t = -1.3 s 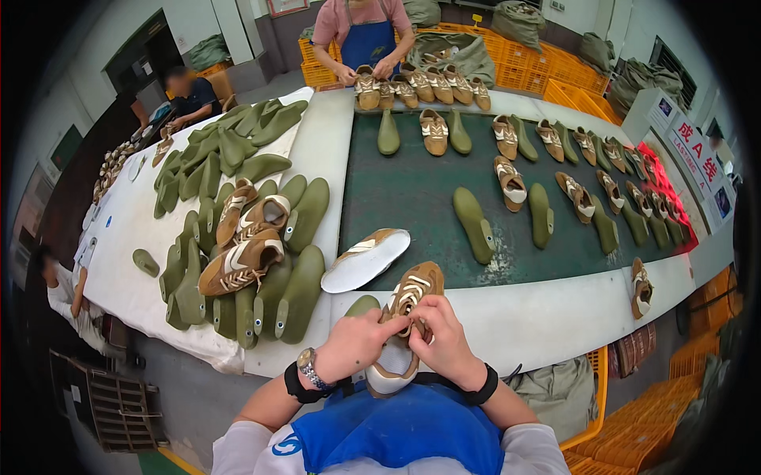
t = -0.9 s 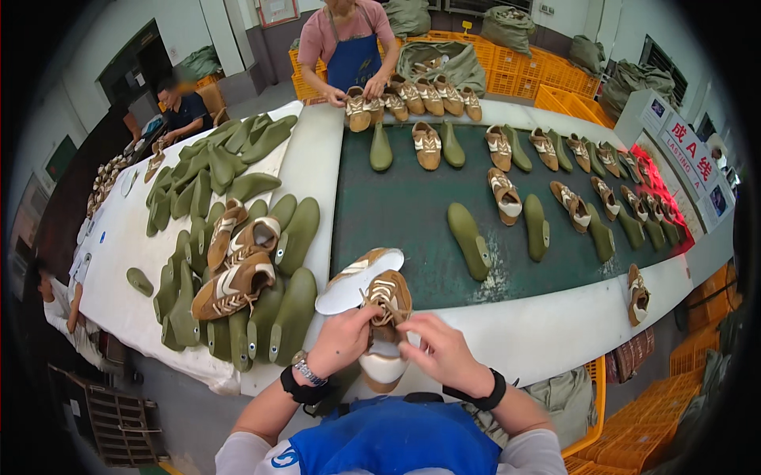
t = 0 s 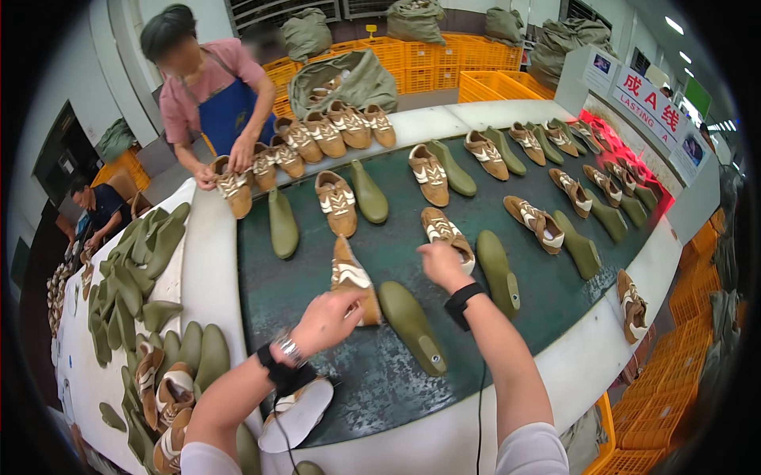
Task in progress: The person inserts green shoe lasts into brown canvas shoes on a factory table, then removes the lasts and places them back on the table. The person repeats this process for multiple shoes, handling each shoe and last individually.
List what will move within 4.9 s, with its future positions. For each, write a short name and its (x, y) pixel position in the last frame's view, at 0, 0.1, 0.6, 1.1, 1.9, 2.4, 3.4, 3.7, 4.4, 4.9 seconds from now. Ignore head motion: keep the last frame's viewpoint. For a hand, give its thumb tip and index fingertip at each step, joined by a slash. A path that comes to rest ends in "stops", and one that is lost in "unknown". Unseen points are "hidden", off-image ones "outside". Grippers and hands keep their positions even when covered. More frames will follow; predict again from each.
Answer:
brown sneaker with white stripes: (353, 283) (369, 277) stops
brown sneaker with white stripes: (295, 416) (295, 416) (295, 416) (295, 416) (295, 416) (295, 416) (255, 458) outside outside outside
brown sneaker with white stripes: (447, 235) (443, 244) (441, 241) (442, 239) (451, 244) (474, 257) stops
left hand: (359, 311)/(361, 301) (404, 275)/(403, 267) (432, 249)/(429, 250) (438, 256)/(442, 241) (399, 285)/(405, 257) outside outside outside outside outside
right hand: (422, 257)/(418, 251) (455, 252)/(452, 242) (450, 254)/(445, 240) (455, 253)/(450, 247) (469, 266)/(469, 254) (324, 466)/(314, 456) (269, 446)/(259, 435) (298, 474)/(289, 451) outside outside

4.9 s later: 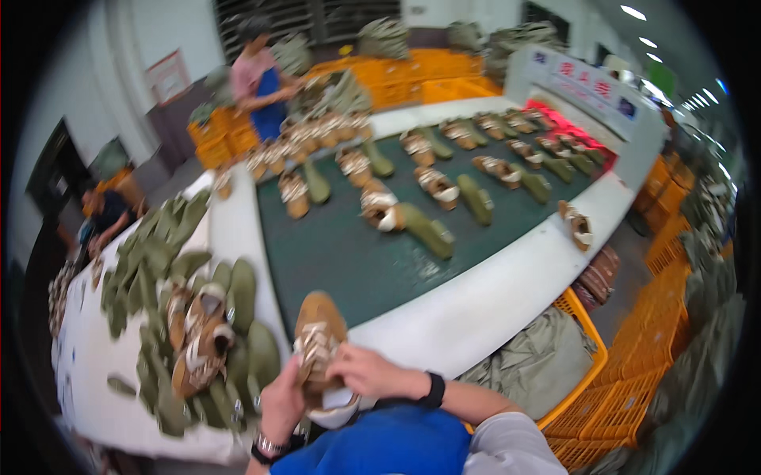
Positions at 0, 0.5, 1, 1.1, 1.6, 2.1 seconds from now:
brown sneaker with white stripes: (322, 354) (312, 358) (314, 267) (317, 256) (315, 245) (315, 245)
green shoe last: (318, 401) (318, 401) (318, 401) (325, 383) (325, 386) (357, 339)
left hand: (297, 384)/(296, 354) (306, 376)/(311, 364) (321, 395)/(309, 371) (330, 415)/(313, 387) (323, 414)/(306, 389) (343, 363)/(341, 352)
right hand: (347, 377)/(333, 376) (343, 360)/(334, 338) (329, 288)/(327, 277) (325, 275)/(325, 265) (346, 327)/(337, 318) (365, 376)/(364, 339)

